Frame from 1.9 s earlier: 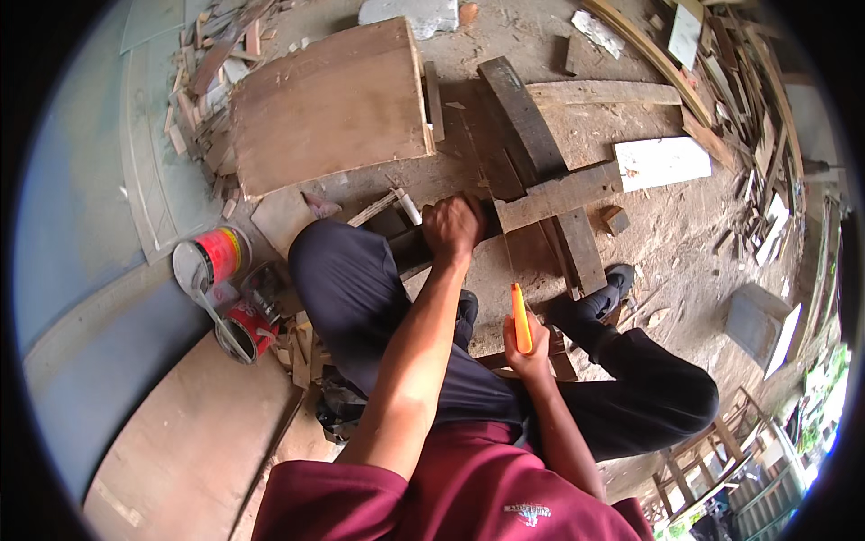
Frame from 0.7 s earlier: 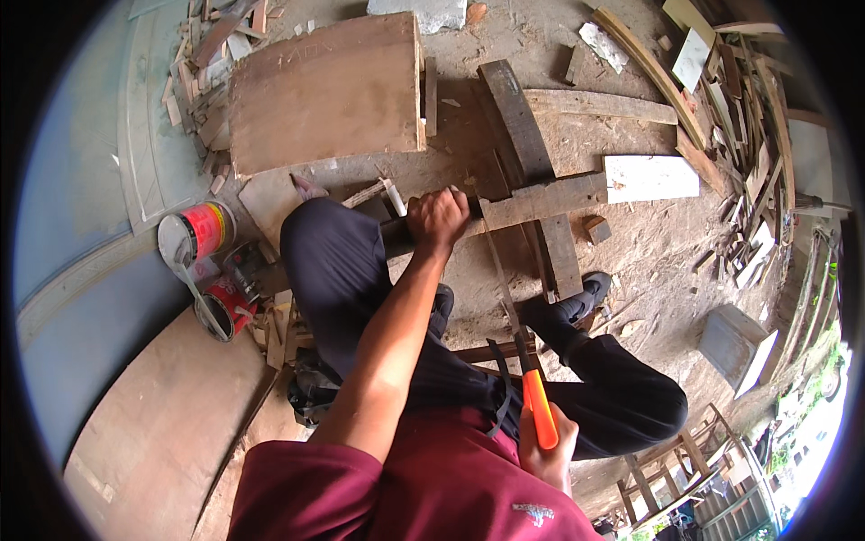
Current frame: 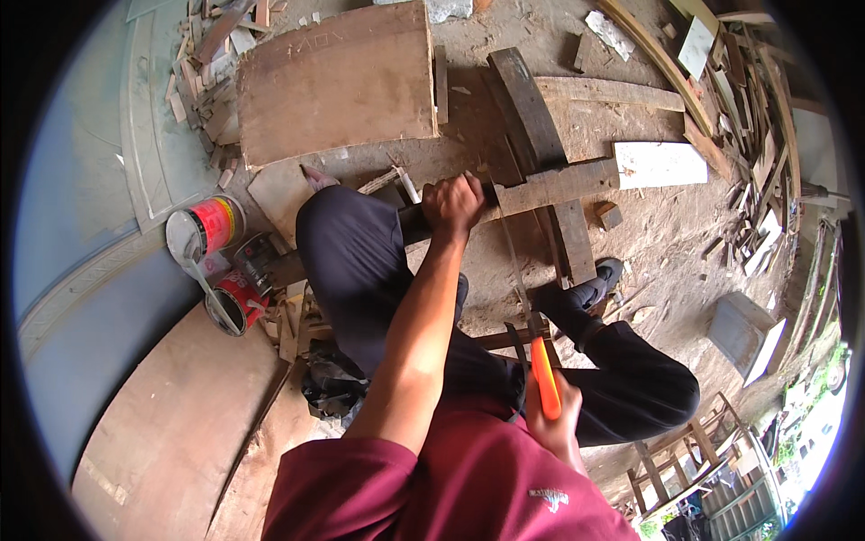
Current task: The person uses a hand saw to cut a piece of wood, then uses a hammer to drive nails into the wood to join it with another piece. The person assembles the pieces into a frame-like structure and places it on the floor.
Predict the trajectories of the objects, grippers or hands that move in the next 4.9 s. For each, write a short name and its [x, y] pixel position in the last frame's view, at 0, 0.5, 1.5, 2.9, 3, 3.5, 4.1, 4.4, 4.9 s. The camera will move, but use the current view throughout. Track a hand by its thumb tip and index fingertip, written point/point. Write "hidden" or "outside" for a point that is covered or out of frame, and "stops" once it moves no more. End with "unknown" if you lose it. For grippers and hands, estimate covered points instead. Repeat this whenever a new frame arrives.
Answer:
hand saw with orange handle: [538, 344] [518, 280] [496, 267] [529, 313] [534, 311] [535, 305] [534, 284] [538, 337] [530, 297]
left hand: [467, 175]/[464, 190] [471, 178]/[465, 190] [470, 174]/[466, 190] [460, 216]/[455, 191] [463, 215]/[459, 193] [472, 189]/[456, 190] stops
right hand: [533, 377]/[539, 389] [504, 322]/[512, 323] [467, 325]/[484, 324] [522, 341]/[525, 355] [531, 339]/[532, 354] [528, 335]/[536, 350] [529, 313]/[535, 331] [529, 363]/[538, 378] [524, 330]/[534, 350]

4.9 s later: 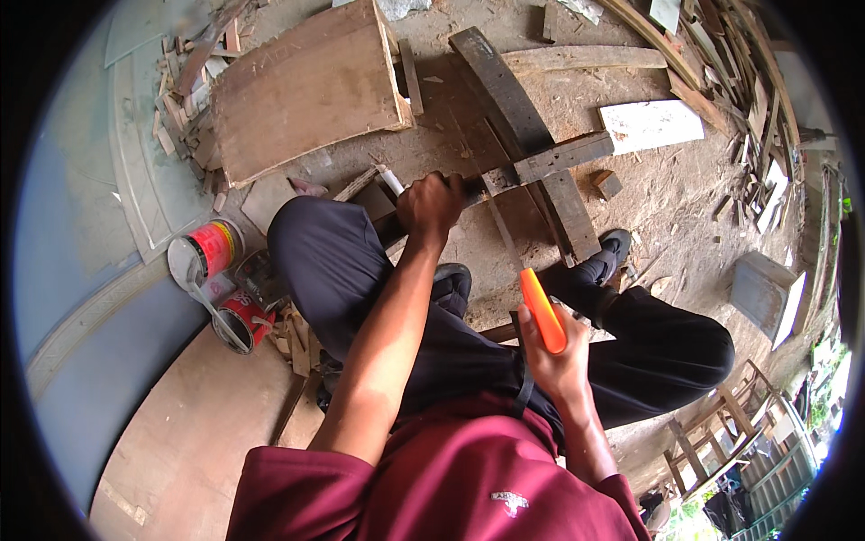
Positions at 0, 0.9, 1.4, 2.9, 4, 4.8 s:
hand saw with orange handle: [527, 275] [594, 310] [556, 302] [543, 310] [559, 340] [556, 326]
long notched wooden plank: [495, 181] [494, 183] [488, 165] [486, 168] [490, 175] [494, 182]
left hand: [455, 173]/[440, 189] [480, 214]/[449, 167] [470, 200]/[441, 163] [456, 162]/[440, 160] [439, 164]/[432, 182] [445, 169]/[435, 187]
right hand: [524, 311]/[539, 332] [577, 345]/[581, 357] [551, 339]/[559, 351] [540, 365]/[552, 353] [554, 386]/[565, 393] [547, 357]/[557, 361]

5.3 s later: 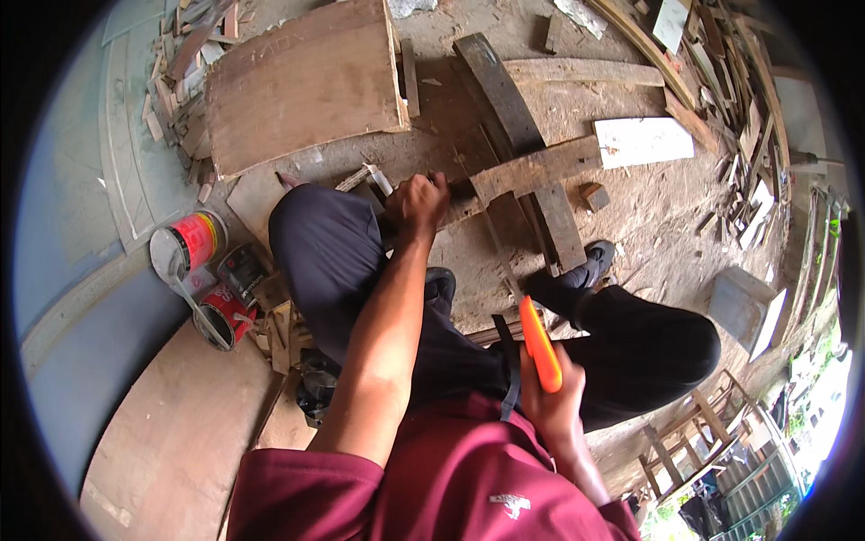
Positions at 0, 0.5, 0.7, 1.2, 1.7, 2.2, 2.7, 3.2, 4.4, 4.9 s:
hand saw with orange handle: [526, 302] [494, 244] [514, 311] [526, 344] [512, 279] [496, 231] [523, 288] [524, 291] [520, 289] [524, 344]
right hand: [520, 342]/[529, 347] [499, 307]/[512, 319] [513, 350]/[526, 358] [522, 374]/[534, 381] [514, 336]/[522, 340] [506, 293]/[514, 303] [525, 334]/[533, 343] [523, 330]/[531, 336] [518, 344]/[519, 344] [515, 389]/[517, 373]

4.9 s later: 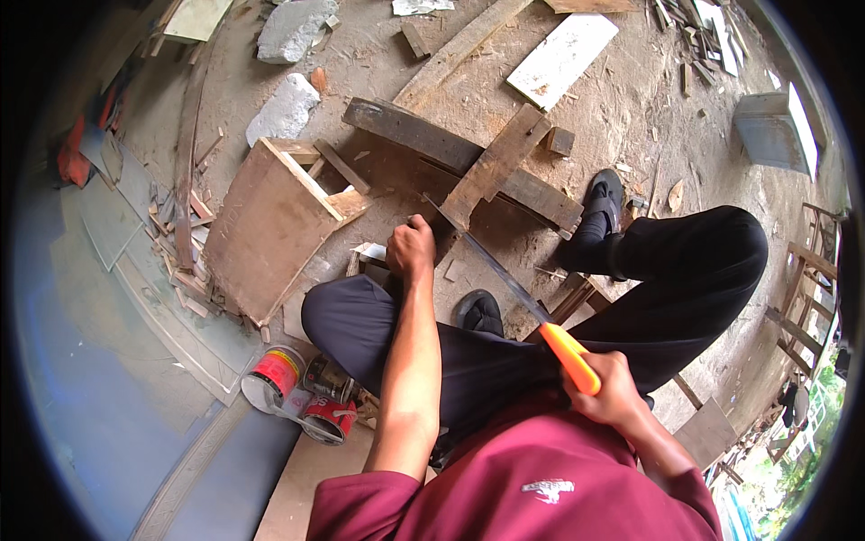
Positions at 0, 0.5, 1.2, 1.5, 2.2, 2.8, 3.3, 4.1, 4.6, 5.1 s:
hand saw with orange handle: [547, 329] [536, 320] [562, 337] [482, 243] [515, 272] [503, 267] [505, 275] [602, 235] [572, 259] [552, 325]
long notched wooden plank: [457, 208] [456, 207] [465, 206] [459, 197] [476, 210] [474, 205] [462, 191] [451, 209] [451, 213] [438, 197]
left hand: [411, 216]/[410, 236] [410, 212]/[411, 232] [414, 216]/[416, 237] [413, 206]/[415, 227] [427, 215]/[426, 236] [423, 215]/[424, 232] [416, 201]/[408, 217] [459, 238]/[412, 224] [460, 242]/[415, 227] [435, 221]/[406, 211]
right hand: [558, 374]/[555, 357] [548, 366]/[544, 340] [574, 371]/[578, 374] [509, 291]/[515, 294] [532, 321]/[544, 324] [525, 319]/[540, 321] [527, 318]/[539, 316] [588, 289]/[587, 296] [571, 316]/[574, 318] [570, 374]/[578, 370]

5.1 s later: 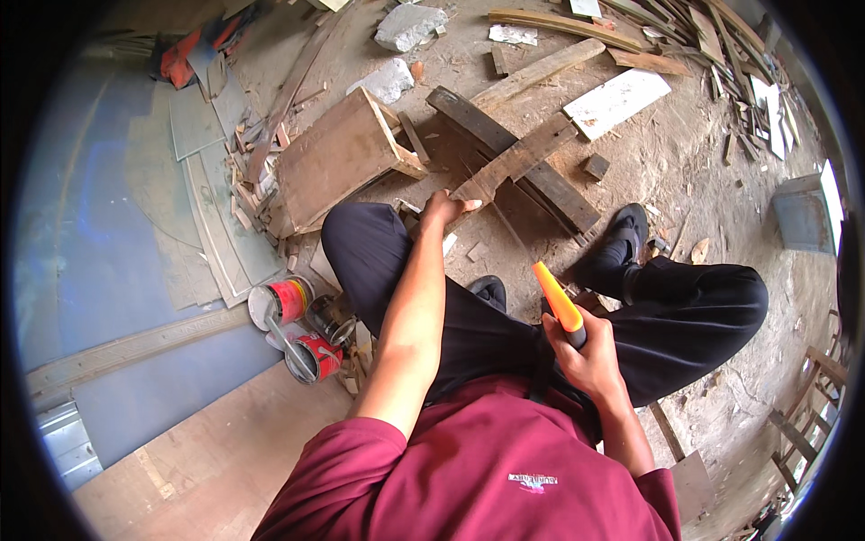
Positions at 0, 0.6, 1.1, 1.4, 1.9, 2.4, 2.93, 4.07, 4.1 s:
hand saw with orange handle: [539, 268] [539, 263] [550, 275] [549, 271] [547, 267] [521, 238] [500, 205] [520, 218] [504, 207]
long notched wooden plank: [481, 187] [491, 195] [493, 195] [492, 194] [496, 189] stops
left hand: [473, 204]/[451, 193] [449, 187]/[446, 206] stops
right hand: [548, 321]/[558, 327] [547, 317]/[559, 324] [554, 326]/[564, 328] [553, 324]/[561, 326] [547, 314]/[557, 318] [530, 283]/[538, 291] [521, 261]/[531, 267] [535, 264]/[545, 277] [526, 255]/[540, 270]

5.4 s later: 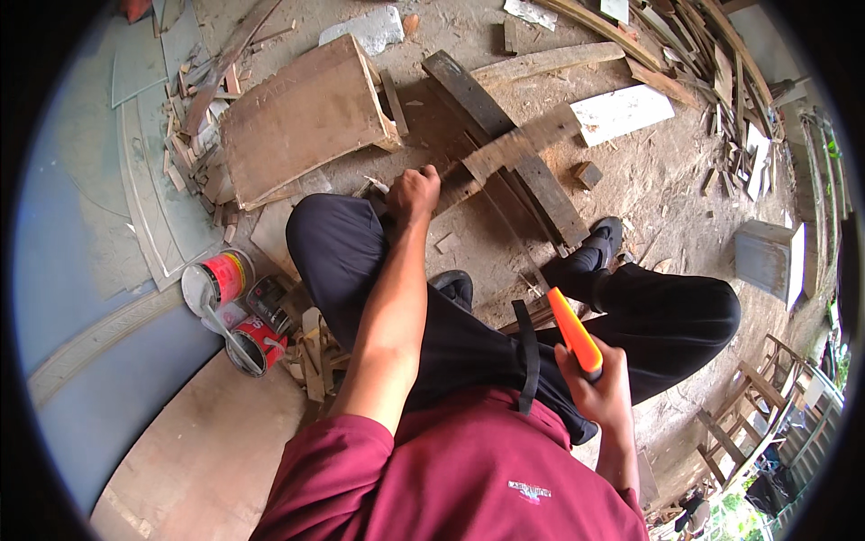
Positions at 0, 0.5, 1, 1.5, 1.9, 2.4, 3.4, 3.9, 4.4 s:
hand saw with orange handle: [556, 293] [574, 315] [538, 269] [504, 261] [548, 285] [639, 173] [619, 188] stops
long notched wooden plank: [474, 169] [484, 179] [485, 176] [478, 164] [469, 159] [463, 156] [491, 197] [500, 203] [498, 186]
left hand: [422, 168]/[414, 185] [430, 173]/[422, 189] [430, 171]/[422, 187] [424, 165]/[418, 182] [418, 162]/[410, 179] [455, 180]/[425, 159] [471, 220]/[461, 187] [480, 227]/[473, 189] [472, 211]/[465, 170]
right hand: [561, 352]/[567, 357] [571, 359]/[573, 363] [544, 324]/[546, 328] [538, 319]/[544, 322] [555, 358]/[568, 362] [626, 224]/[633, 225] [508, 170]/[539, 167] [538, 175]/[552, 176] [545, 164]/[551, 157]

